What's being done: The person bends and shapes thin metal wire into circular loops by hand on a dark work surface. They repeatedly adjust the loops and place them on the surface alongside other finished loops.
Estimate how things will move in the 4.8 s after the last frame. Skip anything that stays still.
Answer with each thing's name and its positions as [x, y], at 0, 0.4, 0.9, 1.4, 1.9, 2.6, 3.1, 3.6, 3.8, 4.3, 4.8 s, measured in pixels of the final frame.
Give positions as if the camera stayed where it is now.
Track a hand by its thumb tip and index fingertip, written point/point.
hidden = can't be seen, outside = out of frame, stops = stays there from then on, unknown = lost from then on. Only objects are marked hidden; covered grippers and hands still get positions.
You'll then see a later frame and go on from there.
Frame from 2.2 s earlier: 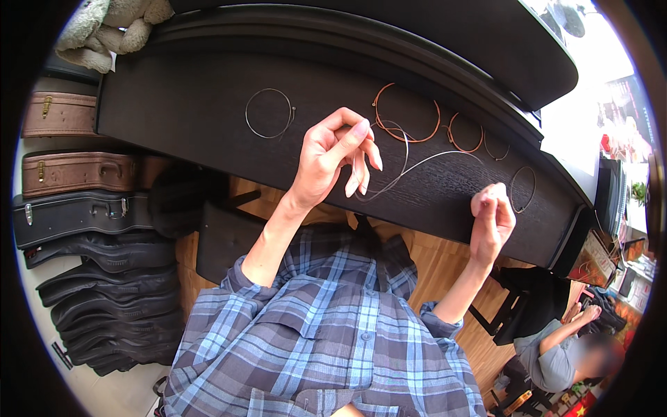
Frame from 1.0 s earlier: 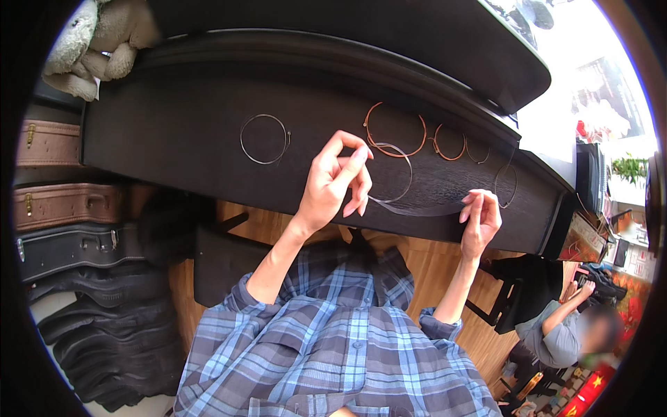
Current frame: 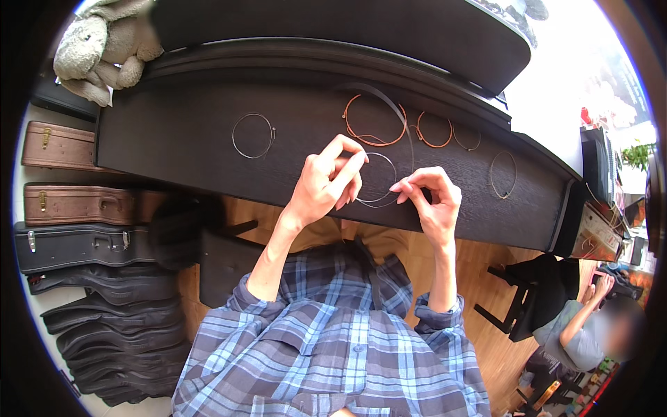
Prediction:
thin silver guitar string: [377, 197] [372, 201] [379, 211] [380, 212] [375, 189] [396, 191] [389, 190] [384, 177] [383, 178] [391, 194] [374, 182]
left hand: [359, 157]/[361, 161] [359, 161]/[364, 165] [367, 178]/[375, 180] [366, 183]/[380, 187] [340, 150]/[358, 148] [365, 174]/[369, 168] [357, 157]/[361, 154] [349, 152]/[347, 151] [347, 151]/[344, 152] [357, 162]/[355, 161] [342, 148]/[340, 150]
right hand: [403, 183]/[412, 178] [384, 197]/[390, 193] [391, 185]/[397, 174] [407, 202]/[408, 197] [434, 177]/[431, 179] [421, 185]/[424, 183] [453, 183]/[446, 186] [472, 181]/[458, 180] [460, 188]/[455, 185] [427, 194]/[432, 196] [428, 191]/[430, 198]

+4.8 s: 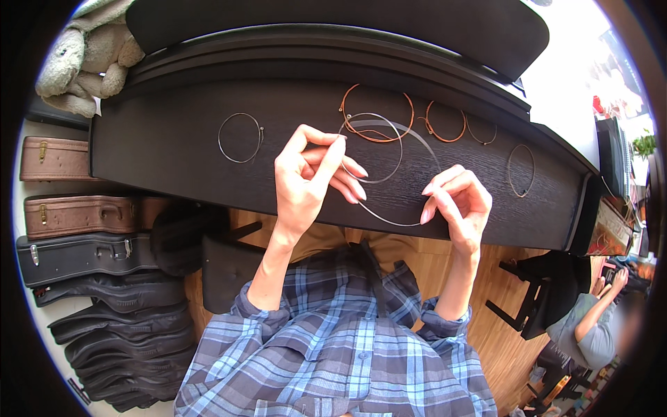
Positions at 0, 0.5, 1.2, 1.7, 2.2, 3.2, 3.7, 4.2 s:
thin silver guitar string: [378, 181] [384, 169] [369, 167] [388, 167] [400, 201] [400, 229] [392, 223] [389, 212]
left hand: [342, 144]/[340, 147] [339, 146]/[336, 157] [325, 139]/[321, 154] [356, 161]/[349, 169] [376, 195]/[377, 193] [382, 206]/[379, 202] [372, 178]/[368, 180] [360, 159]/[358, 161]
right hand: [438, 189]/[441, 196] [505, 178]/[497, 179] [443, 196]/[450, 188] [429, 187]/[436, 180] [423, 197]/[422, 150] [424, 221]/[431, 210] [475, 173]/[473, 169] [486, 187]/[484, 186]

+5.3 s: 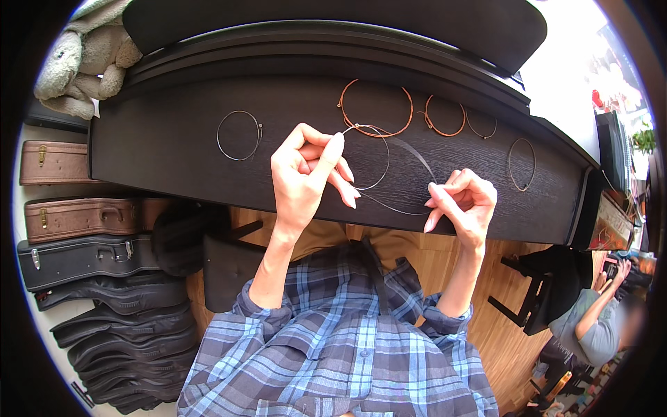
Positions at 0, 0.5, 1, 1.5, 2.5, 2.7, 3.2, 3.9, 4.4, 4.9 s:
thin silver guitar string: [368, 187] [398, 207] [394, 213] [394, 221] [394, 226] [386, 205] [390, 151] [386, 177] [375, 194] [375, 208]
left hand: [339, 140]/[334, 148] [379, 190]/[382, 184] [383, 203]/[394, 193] [386, 205]/[394, 196] [379, 184]/[376, 157] [376, 181]/[362, 129] [373, 163]/[366, 143] [345, 137]/[348, 131] [352, 147]/[353, 153] [367, 164]/[368, 159]
right hand: [433, 189]/[444, 195] [425, 195]/[425, 169] [406, 202]/[400, 197] [402, 213]/[405, 210] [492, 161]/[484, 157] [495, 161]/[487, 159] [486, 161]/[483, 154] [480, 163]/[477, 158] [424, 187]/[436, 195] [403, 200]/[414, 204]

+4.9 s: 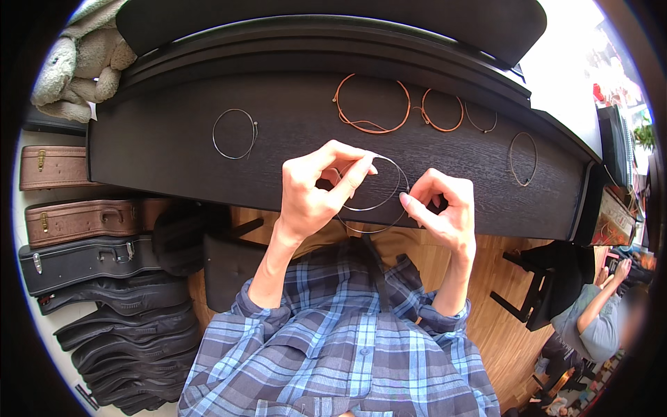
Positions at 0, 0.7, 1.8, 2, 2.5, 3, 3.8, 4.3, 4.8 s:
thin silver guitar string: [373, 205] [376, 203] [306, 183] [322, 178] [331, 182] [355, 181] [380, 204] [381, 213] [386, 213]
left hand: [364, 161]/[365, 155] [379, 186]/[387, 173] [259, 134]/[280, 129] [275, 129]/[289, 130] [290, 128]/[301, 131] [328, 133]/[329, 134] [371, 184]/[369, 177] [370, 186]/[374, 182] [368, 185]/[373, 181]
right hand: [402, 196]/[413, 201] [398, 184]/[408, 180] [477, 182]/[435, 184] [407, 229]/[404, 207] [422, 288]/[427, 285] [425, 172]/[415, 169] [398, 186]/[386, 171] [403, 202]/[404, 200] [415, 198]/[415, 192]

